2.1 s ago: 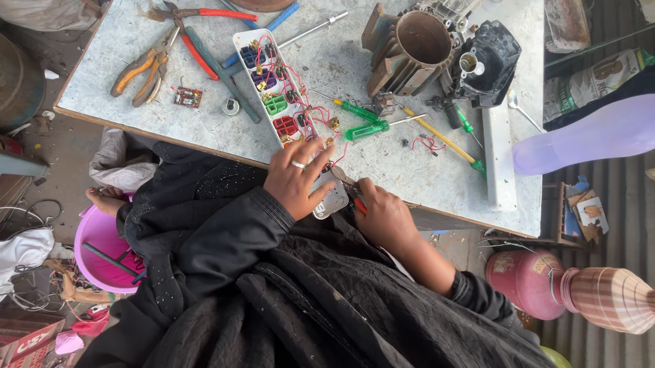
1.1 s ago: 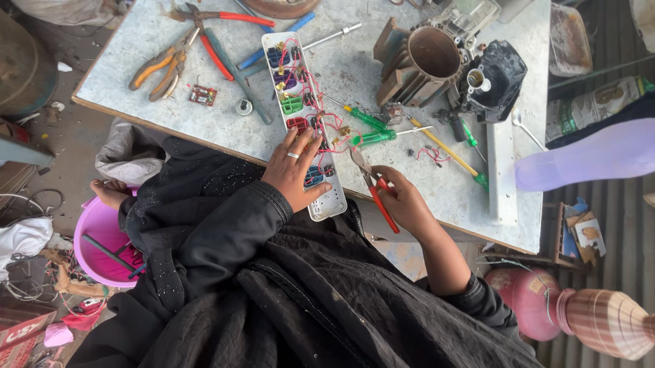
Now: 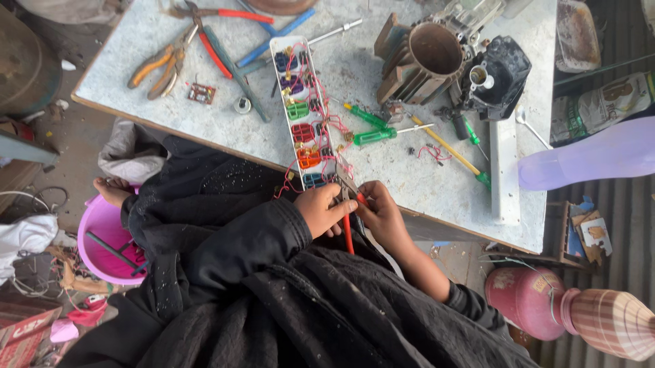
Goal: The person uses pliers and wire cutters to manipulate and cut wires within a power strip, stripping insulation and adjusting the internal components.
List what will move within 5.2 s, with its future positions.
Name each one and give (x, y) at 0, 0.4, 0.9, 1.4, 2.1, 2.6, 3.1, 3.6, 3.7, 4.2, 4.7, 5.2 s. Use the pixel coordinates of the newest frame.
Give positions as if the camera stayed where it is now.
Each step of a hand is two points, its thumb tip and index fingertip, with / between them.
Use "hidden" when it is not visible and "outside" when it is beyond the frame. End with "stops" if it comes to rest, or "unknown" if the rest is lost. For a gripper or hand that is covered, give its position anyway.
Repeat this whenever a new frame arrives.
white power strip with colorful sockets: (305, 128) (305, 128) (305, 137) (303, 136) (300, 143) (300, 143) (307, 132) (310, 130) (309, 130) (311, 132) (308, 127) (308, 127)
red-handled wire cutters: (347, 199) (383, 189) (349, 163) (342, 161) (340, 178) (340, 161) (355, 152) (362, 158) (361, 159) (418, 155) (409, 173) (403, 163)
red wire with brass contacts: hidden hidden hidden hidden hidden hidden hidden hidden hidden hidden (320, 109) (308, 57)
left hand: (354, 205)/(347, 205) (346, 177)/(346, 169) (318, 125)/(314, 120) (316, 122)/(310, 125) (325, 177)/(337, 162) (342, 190)/(347, 177) (332, 182)/(302, 123) (332, 181)/(303, 122) (331, 180)/(303, 122) (335, 157)/(314, 114) (320, 115)/(321, 112) (288, 21)/(299, 12)
right hand: (356, 202)/(361, 193) (389, 188)/(374, 182) (361, 167)/(360, 156) (357, 163)/(353, 151) (353, 168)/(350, 154) (337, 224)/(352, 153) (372, 169)/(359, 130) (372, 181)/(361, 148) (361, 176)/(358, 149) (388, 159)/(387, 163) (404, 184)/(412, 173) (404, 166)/(404, 155)

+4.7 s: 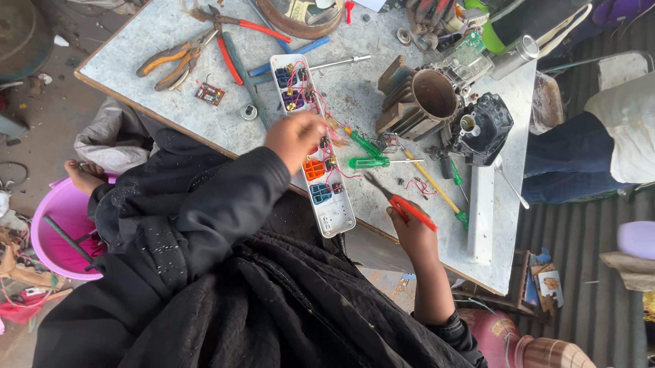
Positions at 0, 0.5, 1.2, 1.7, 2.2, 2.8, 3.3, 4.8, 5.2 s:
white power strip with colorful sockets: (312, 146) (312, 146) (311, 131) (310, 132) (302, 129) (304, 133) (304, 133) (302, 142) (303, 141)
red-handled wire cutters: (397, 200) (394, 191) (399, 196) (397, 195) (378, 184) (344, 199) (355, 193) (324, 182) (330, 181)
red wire with brass contacts: (330, 128) (327, 80) (243, 92) stops
left hand: (327, 134)/(327, 131) (311, 47)/(322, 41) (322, 125)/(333, 120) (324, 121)/(321, 117) (311, 145)/(317, 140) (348, 194)/(343, 204) (331, 160)/(325, 153) (313, 152)/(309, 150) (310, 152)/(313, 149)
right hand: (392, 210)/(400, 201) (394, 193)/(395, 183) (402, 203)/(398, 190) (399, 203)/(396, 192) (361, 197)/(378, 171) (357, 212)/(353, 204) (354, 217)/(348, 206) (315, 233)/(346, 199) (340, 214)/(346, 195)

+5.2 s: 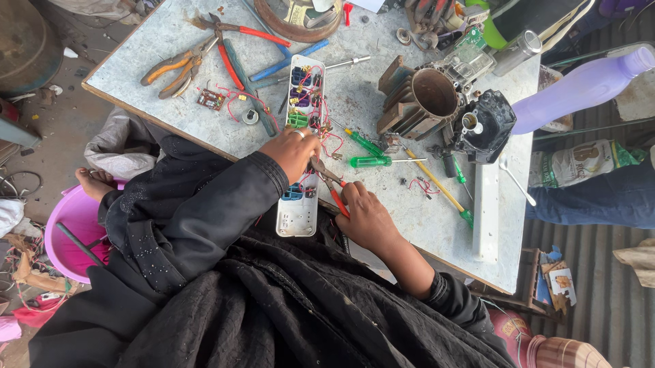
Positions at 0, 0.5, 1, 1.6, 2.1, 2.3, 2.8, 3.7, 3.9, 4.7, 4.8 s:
red-handled wire cutters: (332, 184) (339, 188) (341, 188) (336, 207) (340, 211) (342, 207) (348, 195) (339, 199) (337, 200) (348, 187) (344, 189)
left hand: (311, 155)/(314, 153) (310, 165)/(304, 157) (303, 172)/(303, 169) (309, 172)/(305, 166) (307, 175)/(305, 167) (307, 174)/(304, 167) (309, 173)/(305, 168) (309, 173)/(310, 160) (311, 173)/(311, 144) (317, 173)/(316, 137) (316, 168)/(315, 128)
right hand: (343, 217)/(348, 198) (341, 212)/(344, 205) (367, 202)/(343, 204) (354, 203)/(341, 215) (341, 226)/(338, 222) (346, 221)/(340, 222) (357, 197)/(344, 210) (343, 218)/(337, 207) (337, 223)/(334, 220) (363, 206)/(342, 194) (351, 205)/(334, 195)

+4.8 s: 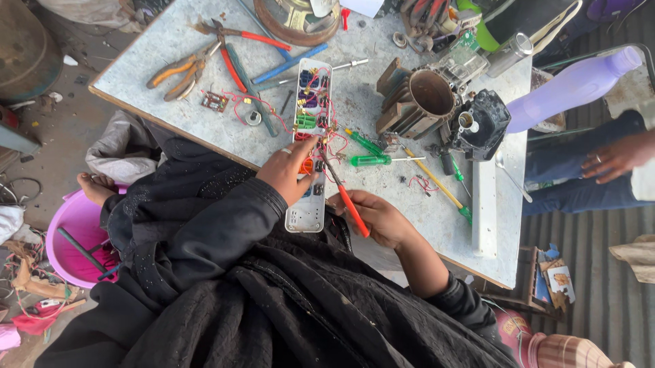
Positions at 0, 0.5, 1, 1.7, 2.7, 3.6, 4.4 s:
red-handled wire cutters: (344, 194) (325, 182) (345, 217) (352, 200) (359, 195) (341, 220) (340, 221)
left hand: (316, 175)/(314, 136) (305, 158)/(311, 146) (311, 176)/(326, 159) (320, 192)/(329, 161) (342, 221)/(351, 202) (306, 228)/(303, 212) (307, 234)/(298, 215)
right hand: (352, 210)/(334, 200) (334, 207)/(330, 206) (344, 224)/(339, 236) (355, 213)/(341, 219) (376, 217)/(367, 200) (353, 214)/(322, 214) (353, 214)/(322, 214)

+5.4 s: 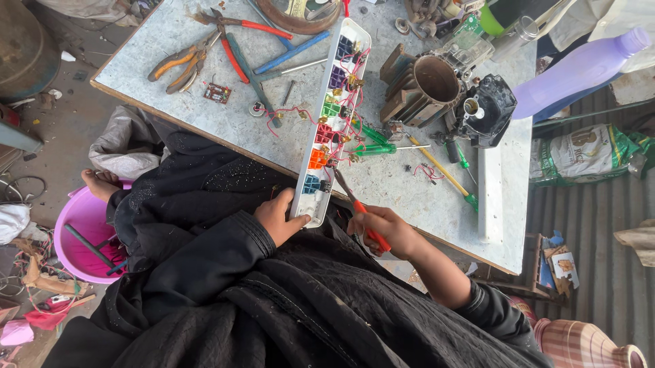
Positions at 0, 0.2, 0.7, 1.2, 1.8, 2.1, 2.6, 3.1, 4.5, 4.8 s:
white power strip with colorful sockets: (330, 125) (326, 126) (316, 136) (318, 141) (311, 137) (313, 135) (315, 138) (317, 138) (302, 134) (302, 134)
red-handled wire cutters: (358, 206) (351, 207) (358, 196) (337, 199) (348, 190) (352, 190) (327, 190) (325, 171) (280, 218) (273, 218)
left hand: (307, 218)/(297, 199) (306, 218)/(297, 199) (293, 201)/(292, 187) (287, 197)/(299, 196) (282, 197)/(287, 189) (288, 199)/(291, 188) (293, 199)/(293, 192) (291, 198)/(289, 188) (271, 233)/(276, 230) (265, 237)/(274, 231)
right hand: (359, 214)/(354, 231) (350, 226)/(358, 232) (360, 207)/(353, 216) (331, 216)/(330, 221) (355, 209)/(335, 196) (348, 202)/(335, 194) (338, 210)/(332, 204) (342, 200)/(340, 190) (344, 134)/(351, 134) (351, 133)/(343, 130)

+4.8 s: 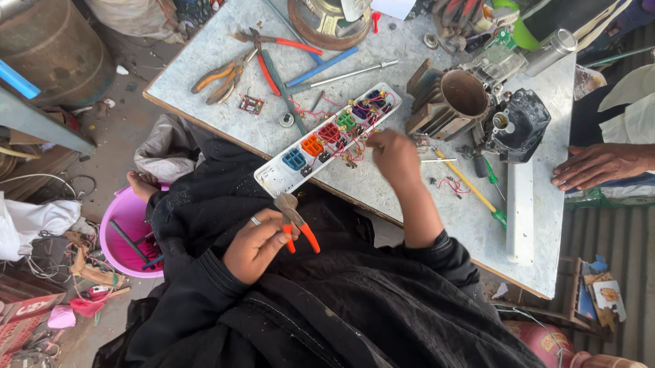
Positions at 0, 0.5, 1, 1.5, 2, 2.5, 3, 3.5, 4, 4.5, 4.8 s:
white power strip with colorful sockets: (329, 140) (329, 140) (329, 140) (341, 134) (344, 152) (341, 155) stops
red-handled wire cutters: (296, 221) (292, 208) (333, 192) (354, 206) (346, 206) (353, 200) (357, 203) (351, 201) (352, 198) (375, 195) (373, 191)
left hand: (288, 238)/(296, 233) (285, 228)/(294, 229) (330, 215)/(334, 207) (330, 148)/(334, 133) (339, 155)/(335, 152) (338, 158)/(343, 150) (337, 160)/(344, 150) (342, 169)/(347, 158) (339, 162)/(345, 153) (330, 159)/(342, 156) (343, 169)/(337, 165)
right hand: (377, 142)/(369, 139) (406, 141)/(395, 130) (338, 208)/(328, 195) (363, 215)/(347, 202) (365, 219)/(348, 206) (376, 210)/(357, 198) (374, 214)/(359, 202) (364, 206)/(348, 199) (367, 195)/(340, 198) (385, 201)/(375, 196) (385, 203)/(385, 189)

